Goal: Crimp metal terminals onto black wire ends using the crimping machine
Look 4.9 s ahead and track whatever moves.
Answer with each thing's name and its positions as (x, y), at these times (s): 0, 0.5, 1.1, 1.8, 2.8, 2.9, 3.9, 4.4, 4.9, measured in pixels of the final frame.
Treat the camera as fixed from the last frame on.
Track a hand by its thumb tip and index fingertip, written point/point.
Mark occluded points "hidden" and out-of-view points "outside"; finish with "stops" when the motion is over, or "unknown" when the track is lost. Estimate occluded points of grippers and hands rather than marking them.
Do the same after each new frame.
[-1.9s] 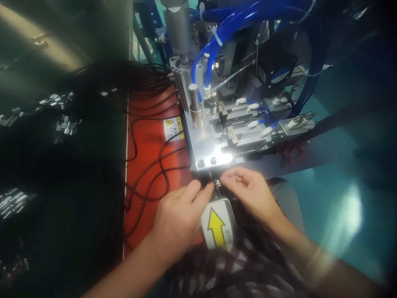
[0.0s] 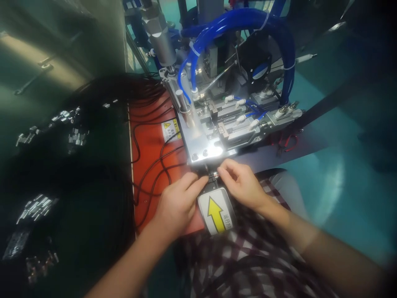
black cable with stripped wire ends: (210, 177) (198, 185) (195, 184) (197, 183) (196, 183) (197, 185) (195, 183) (192, 184) (184, 167)
left hand: (195, 187)/(207, 179) (186, 193)/(189, 186) (168, 195)/(181, 186) (172, 195)/(184, 184) (176, 202)/(188, 184) (178, 206)/(191, 183) (179, 204)/(189, 183) (178, 203)/(187, 185) (170, 182)/(181, 167)
right hand: (219, 170)/(224, 180) (220, 169)/(227, 180) (220, 169)/(227, 179) (220, 170)/(226, 179) (219, 169)/(227, 179) (219, 169)/(228, 180) (230, 169)/(238, 181) (254, 204)/(262, 216) (245, 232)/(255, 238)

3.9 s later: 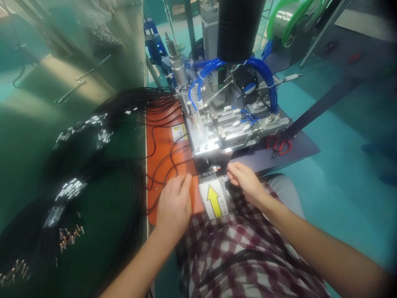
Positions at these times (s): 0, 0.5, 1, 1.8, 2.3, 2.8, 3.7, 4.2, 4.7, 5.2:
black cable with stripped wire ends: (197, 175) (195, 175) (189, 160) (190, 158) (187, 159) stops
black cable with stripped wire ends: hidden hidden hidden hidden outside (210, 240) (204, 211) (209, 203) (206, 197) (211, 189)
left hand: (183, 191)/(192, 174) (183, 190)/(190, 176) (177, 172)/(186, 162) (174, 171)/(184, 153) (173, 170)/(184, 152) (220, 270)/(216, 249) (206, 218)/(208, 229) (212, 208)/(209, 214) (207, 202)/(208, 198) (212, 193)/(209, 196)
right hand: (225, 163)/(232, 175) (248, 197)/(256, 209) (239, 221)/(249, 230) (200, 282)/(203, 286) outside (214, 246)/(211, 241) (213, 211)/(215, 219) (216, 204)/(216, 209) (211, 199)/(213, 211) (215, 191)/(218, 202)

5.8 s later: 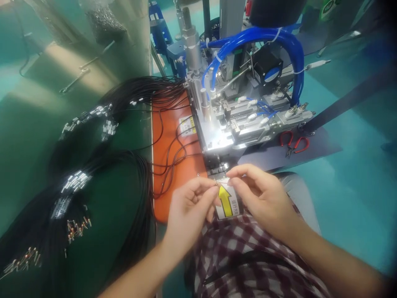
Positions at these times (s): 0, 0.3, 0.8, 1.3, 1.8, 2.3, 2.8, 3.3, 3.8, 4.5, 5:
black cable with stripped wire ends: (218, 183) (217, 183) (225, 196) (217, 189) (217, 183) (218, 184) (226, 196) (218, 185) (216, 185) (215, 184) (218, 187)
left hand: (220, 189)/(220, 193) (219, 186)/(220, 191) (221, 202)/(238, 195) (217, 192)/(219, 186) (217, 185)/(215, 190) (218, 186)/(216, 191) (230, 200)/(223, 206) (218, 187)/(215, 194) (217, 187)/(212, 193) (217, 187)/(212, 194) (219, 190)/(214, 199)
right hand: (233, 179)/(228, 180) (224, 182)/(223, 186) (231, 197)/(237, 207) (217, 197)/(230, 210) (228, 184)/(228, 188) (219, 187)/(225, 192) (229, 194)/(235, 201) (224, 183)/(226, 190) (218, 189)/(224, 194) (218, 186)/(223, 193) (223, 184)/(226, 193)

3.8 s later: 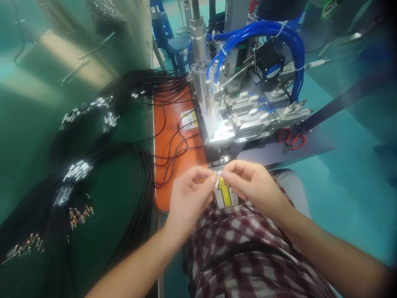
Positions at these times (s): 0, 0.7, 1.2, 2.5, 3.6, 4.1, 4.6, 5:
black cable with stripped wire ends: (218, 173) (217, 172) (219, 175) (220, 177) (218, 158) (222, 158) stops
left hand: (218, 175)/(213, 181) (218, 175)/(214, 182) (220, 178)/(215, 186) (222, 178)/(217, 188) (208, 165)/(214, 162) (207, 166)/(218, 159) stops
right hand: (219, 176)/(225, 182) (219, 174)/(224, 181) (223, 173)/(227, 181) (225, 176)/(234, 188) (230, 153)/(233, 161) stops

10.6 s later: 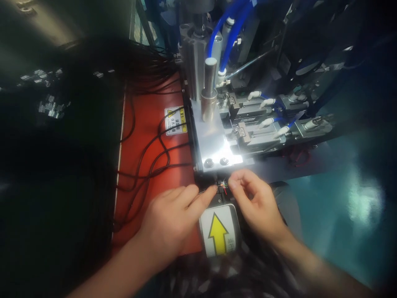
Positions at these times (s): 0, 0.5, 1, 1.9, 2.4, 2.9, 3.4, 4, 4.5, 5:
left hand: (199, 201)/(213, 188) (200, 201)/(214, 188) (200, 201)/(214, 187) (208, 207)/(214, 187) (201, 201)/(214, 187) (200, 201)/(213, 188) (201, 201)/(214, 187) (200, 201)/(214, 187) (202, 203)/(214, 188) (198, 203)/(214, 188)
right hand: (231, 181)/(231, 188) (230, 181)/(230, 189) (238, 182)/(236, 187) (235, 190)/(233, 187) (235, 191)/(233, 189) (235, 186)/(233, 190) (234, 184)/(233, 189) (235, 184)/(233, 189) (235, 184)/(232, 189) (235, 177)/(234, 188)

